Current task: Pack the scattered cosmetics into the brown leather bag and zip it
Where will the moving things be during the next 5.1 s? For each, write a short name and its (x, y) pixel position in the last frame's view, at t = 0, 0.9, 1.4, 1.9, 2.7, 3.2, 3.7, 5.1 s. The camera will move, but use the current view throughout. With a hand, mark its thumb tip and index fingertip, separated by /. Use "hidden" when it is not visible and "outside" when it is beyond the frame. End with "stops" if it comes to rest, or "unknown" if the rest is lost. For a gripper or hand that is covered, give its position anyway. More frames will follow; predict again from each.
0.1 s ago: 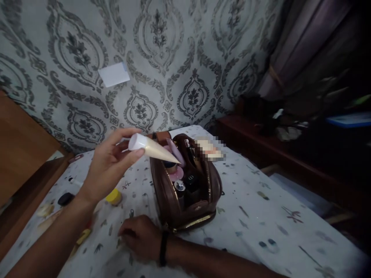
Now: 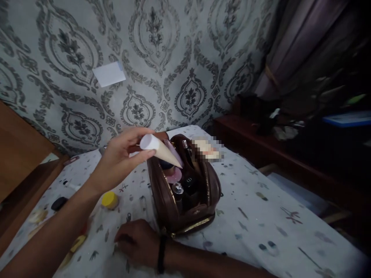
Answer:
cream tube with white cap: (159, 150) (182, 161) (183, 161) (183, 163) (180, 161) (185, 163) (183, 167) (183, 167)
left hand: (155, 150)/(156, 136) (177, 159)/(181, 155) (179, 161)/(180, 155) (181, 160)/(181, 153) (181, 162)/(172, 155) (181, 168)/(176, 161) (173, 174)/(176, 161) (108, 199)/(107, 188)

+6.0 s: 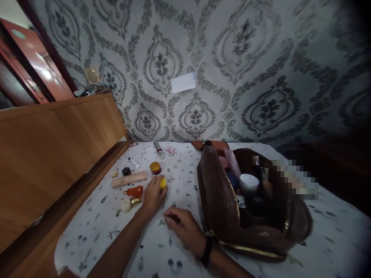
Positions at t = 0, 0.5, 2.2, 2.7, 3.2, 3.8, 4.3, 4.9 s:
orange tube: (134, 192) (134, 192) (134, 192) (155, 173) (192, 141) (230, 165) (219, 165) hidden

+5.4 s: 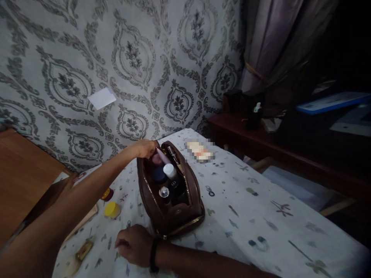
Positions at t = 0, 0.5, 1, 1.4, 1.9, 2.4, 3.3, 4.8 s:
dark red jar with amber lid: (107, 194) (107, 194) (107, 194) (107, 194) (106, 193) (105, 194) (138, 154) (158, 159)
left hand: (147, 156)/(149, 157) (145, 146)/(147, 148) (127, 152)/(130, 153) (96, 187)/(100, 186) (107, 196)/(106, 186) (106, 196)/(105, 188) (143, 160)/(142, 146) (156, 167)/(157, 158)
right hand: (120, 249)/(113, 248) (121, 250)/(114, 248) (121, 247)/(113, 250) (121, 250)/(115, 255) (114, 263)/(107, 267) (110, 276)/outside (109, 277)/(103, 275) (108, 277)/(103, 274)

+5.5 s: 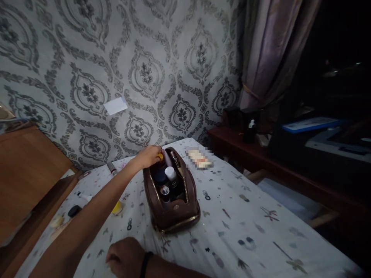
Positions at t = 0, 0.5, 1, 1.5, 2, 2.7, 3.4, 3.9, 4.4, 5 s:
left hand: (158, 159)/(162, 156) (158, 182)/(156, 174) (158, 176)/(160, 170) (167, 172)/(168, 166) (166, 169)/(168, 163) (164, 172)/(166, 165) (147, 160)/(153, 159) (152, 165)/(156, 165) unknown
right hand: (110, 266)/(104, 263) (109, 265)/(103, 265) (109, 265)/(104, 265) (108, 265)/(104, 264) (109, 265)/(104, 264) (110, 262)/(102, 266) (160, 177)/(158, 176) (164, 176)/(163, 176) (168, 170)/(165, 167) (168, 169)/(166, 169)

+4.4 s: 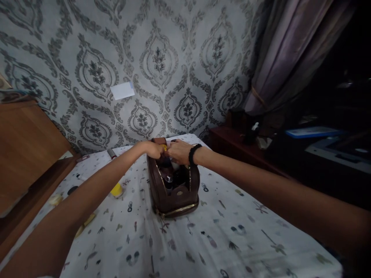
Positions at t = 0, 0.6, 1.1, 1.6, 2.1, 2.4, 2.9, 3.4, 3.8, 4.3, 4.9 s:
small bottle with gold cap: (89, 219) (89, 219) (89, 219) (89, 219) (87, 217) (84, 210) (129, 165) (177, 158) (183, 162) (184, 163) (184, 165)

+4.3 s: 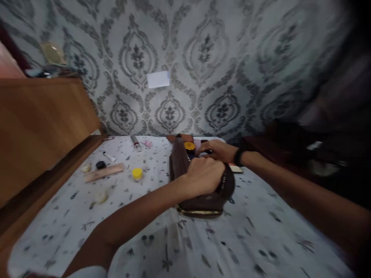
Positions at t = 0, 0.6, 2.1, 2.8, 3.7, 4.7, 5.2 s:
small jar with yellow lid: (137, 175) (137, 175) (132, 174) (192, 160) (194, 170) (191, 168) (191, 168)
left hand: (211, 168)/(209, 171) (117, 170)/(121, 166) (134, 174)/(135, 169) (194, 159)/(196, 154) (191, 168)/(192, 167) (94, 172)/(95, 171) (96, 195)/(94, 188)

